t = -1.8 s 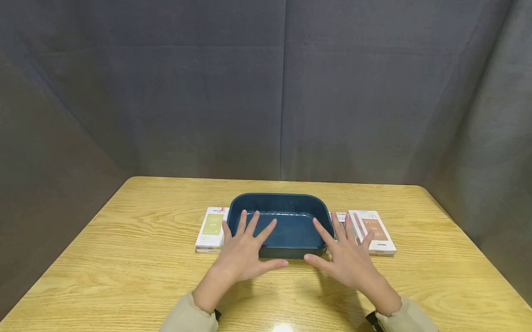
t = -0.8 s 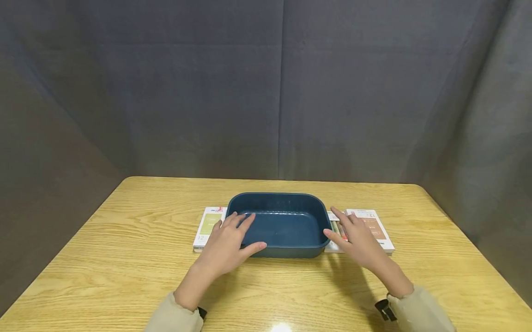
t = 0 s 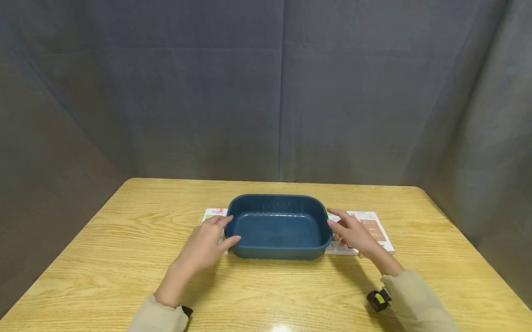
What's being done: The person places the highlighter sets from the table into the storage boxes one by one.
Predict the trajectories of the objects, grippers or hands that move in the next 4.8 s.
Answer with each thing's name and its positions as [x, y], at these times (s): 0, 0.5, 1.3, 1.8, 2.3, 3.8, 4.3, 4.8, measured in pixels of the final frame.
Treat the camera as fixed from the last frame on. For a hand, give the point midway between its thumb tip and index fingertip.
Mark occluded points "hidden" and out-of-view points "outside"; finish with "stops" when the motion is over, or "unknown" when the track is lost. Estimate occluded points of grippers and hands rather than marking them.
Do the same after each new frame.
white highlighter box with yellow-green label: [213, 215] [213, 215] [213, 215] [211, 229] [211, 229] [214, 225] [214, 225] [211, 217]
left hand: [239, 224] [225, 220] [214, 221] [215, 227] [215, 234] [208, 217] [209, 217] [206, 207]

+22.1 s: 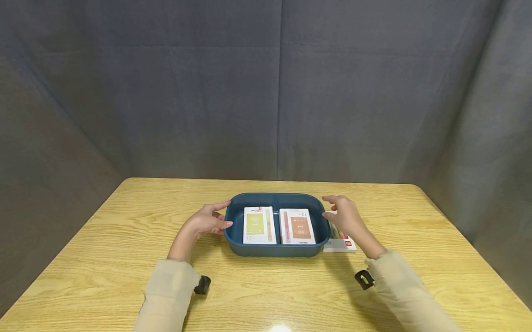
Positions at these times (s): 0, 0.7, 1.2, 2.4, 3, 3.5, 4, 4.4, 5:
white box of multicolored highlighters: [339, 237] [339, 237] [339, 237] [339, 231] [340, 229] [339, 227] [339, 227] [342, 221] [345, 211]

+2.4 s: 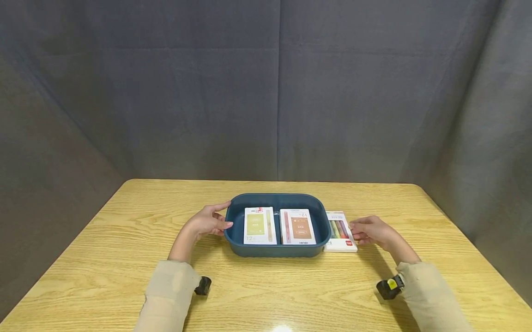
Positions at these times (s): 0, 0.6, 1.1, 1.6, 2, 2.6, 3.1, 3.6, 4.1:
white box of multicolored highlighters: [339, 231] [340, 229] [339, 227] [340, 227] [342, 221] [345, 211] [348, 207] [337, 207] [324, 211]
right hand: [346, 222] [349, 221] [346, 221] [347, 220] [352, 215] [357, 206] [359, 202] [350, 203] [338, 205]

